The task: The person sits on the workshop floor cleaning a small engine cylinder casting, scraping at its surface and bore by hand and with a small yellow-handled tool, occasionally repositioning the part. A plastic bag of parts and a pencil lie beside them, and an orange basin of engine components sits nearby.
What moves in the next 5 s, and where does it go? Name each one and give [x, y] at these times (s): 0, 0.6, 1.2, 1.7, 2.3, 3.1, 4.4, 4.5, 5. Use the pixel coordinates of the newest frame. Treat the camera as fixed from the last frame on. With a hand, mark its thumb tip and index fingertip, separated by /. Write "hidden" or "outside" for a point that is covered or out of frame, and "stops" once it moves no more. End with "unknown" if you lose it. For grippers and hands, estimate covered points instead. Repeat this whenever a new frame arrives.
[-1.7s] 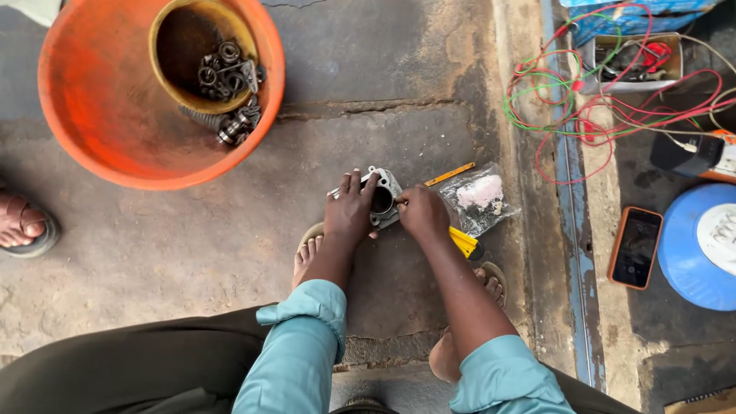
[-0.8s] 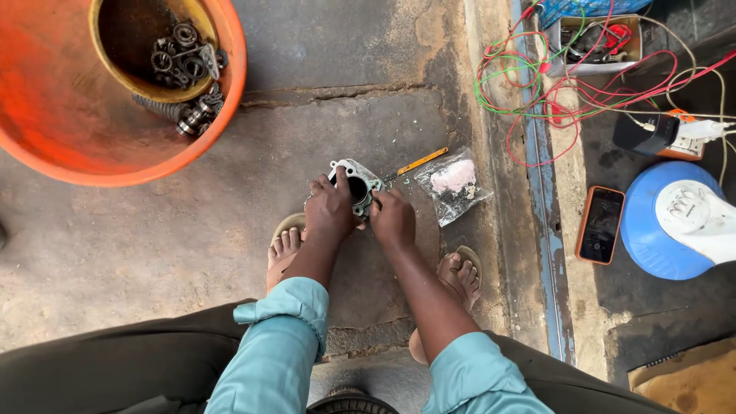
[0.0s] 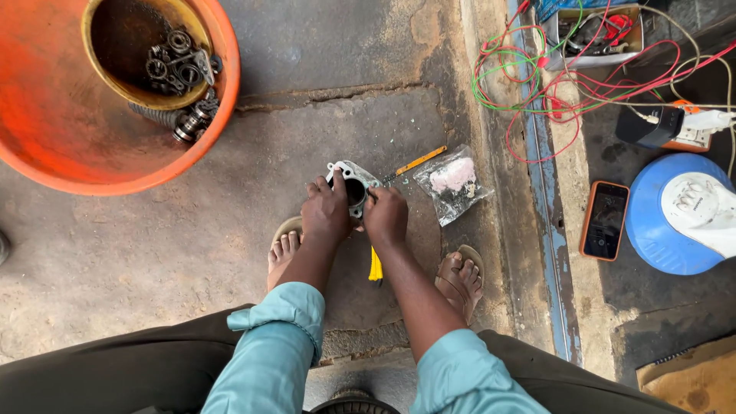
yellow-handled utility knife: [375, 260] [374, 258] [401, 254] [402, 256] [401, 238] [431, 247] hidden hidden [420, 243]
right hand: [371, 199]/[372, 188] [371, 196]/[373, 186] [374, 198]/[372, 188] [373, 205]/[371, 195] [382, 196]/[384, 189] [380, 194]/[383, 188] [390, 181]/[394, 183] [383, 182]/[390, 182] [371, 190]/[377, 187]

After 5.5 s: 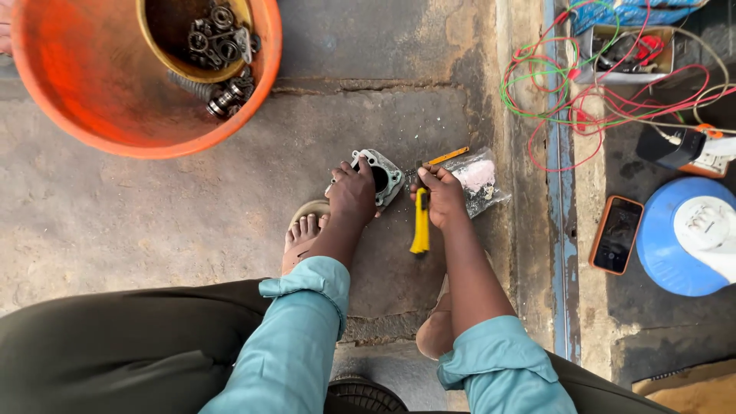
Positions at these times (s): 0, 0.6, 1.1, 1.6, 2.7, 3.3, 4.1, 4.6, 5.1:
silver engine cylinder casting: [375, 179] [377, 206] [377, 206] [377, 179] stops
yellow-handled utility knife: [421, 221] [437, 222] [455, 215] [427, 222] [419, 252] hidden hidden hidden hidden
left hand: [376, 215]/[359, 155] [416, 171]/[404, 159] [413, 186]/[427, 151] [376, 195]/[373, 137] [377, 220]/[374, 153] stops
right hand: [421, 170]/[422, 169] [425, 176]/[419, 172] [422, 192]/[422, 170] [410, 183]/[409, 184] [395, 186]/[395, 175] [398, 183]/[398, 178] [396, 195]/[398, 185] [398, 193]/[398, 186] [404, 193]/[404, 185]

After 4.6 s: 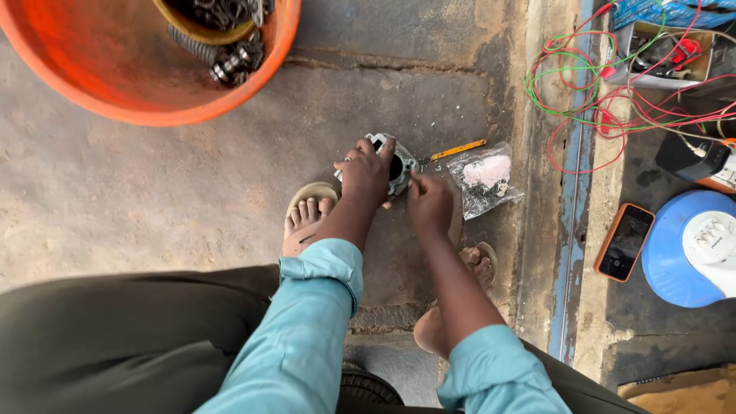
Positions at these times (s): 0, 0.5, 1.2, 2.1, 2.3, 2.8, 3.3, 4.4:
left hand: [387, 205]/[389, 136] [386, 209]/[389, 138] [375, 187]/[371, 134] [378, 194]/[371, 131] [378, 196]/[371, 131] [376, 192]/[370, 133] [374, 194]/[368, 130] [374, 191]/[368, 125]

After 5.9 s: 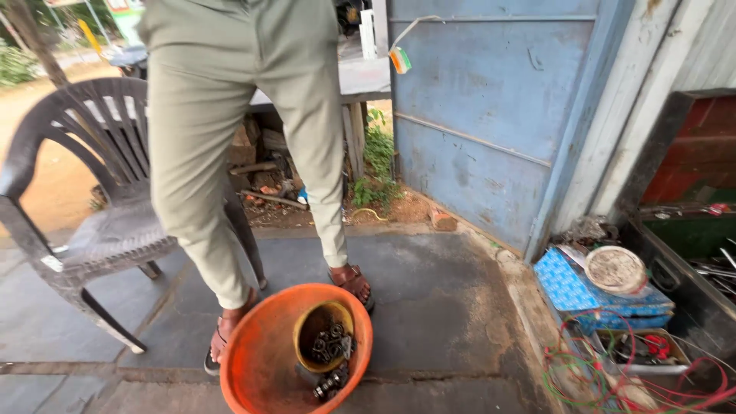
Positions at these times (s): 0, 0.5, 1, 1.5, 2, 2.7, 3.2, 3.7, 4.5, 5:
silver engine cylinder casting: hidden hidden outside [418, 397] outside outside outside stops

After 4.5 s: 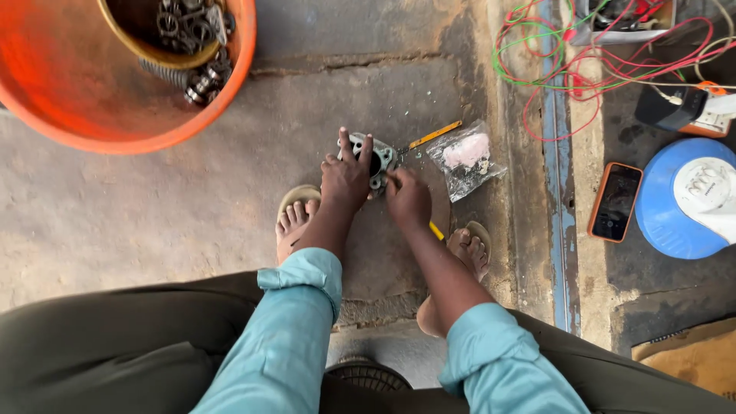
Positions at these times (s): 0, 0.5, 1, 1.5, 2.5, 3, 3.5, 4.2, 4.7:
yellow-handled utility knife: [436, 230] [433, 233] [432, 239] [437, 229] [448, 211] [446, 209] [439, 213] [438, 213] hidden
left hand: [369, 194]/[366, 140] [370, 195]/[366, 139] [369, 195]/[366, 141] [370, 198]/[365, 142] [372, 200]/[351, 140] [369, 200]/[349, 141] [367, 203]/[348, 144] [365, 198]/[347, 139] [363, 186]/[349, 137]
right hand: [390, 182]/[392, 178] [389, 183]/[392, 178] [391, 184]/[396, 182] [394, 172]/[401, 170] [395, 167]/[401, 165] [396, 159]/[401, 158] [392, 163]/[397, 162] [396, 159]/[401, 160] [413, 158]/[418, 159]

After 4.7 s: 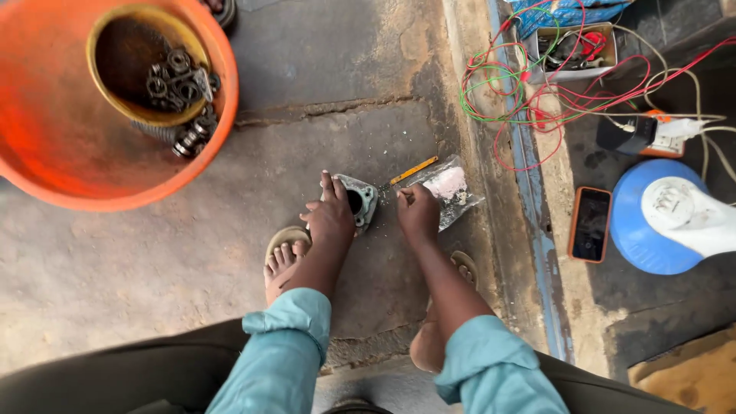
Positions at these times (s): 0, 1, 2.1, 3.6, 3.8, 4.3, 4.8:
yellow-handled utility knife: hidden hidden hidden [422, 276] [412, 258] [399, 262] [401, 259]
left hand: [350, 222]/[334, 176] [360, 236]/[342, 179] [360, 239]/[342, 180] [376, 228]/[334, 189] [368, 223]/[338, 183] [353, 206]/[345, 176] [353, 204]/[345, 177]
right hand: [396, 193]/[401, 193] [388, 199]/[392, 199] [380, 204]/[386, 198] [393, 206]/[397, 199] [391, 218]/[396, 205] [388, 218]/[392, 210] [385, 216]/[389, 210]

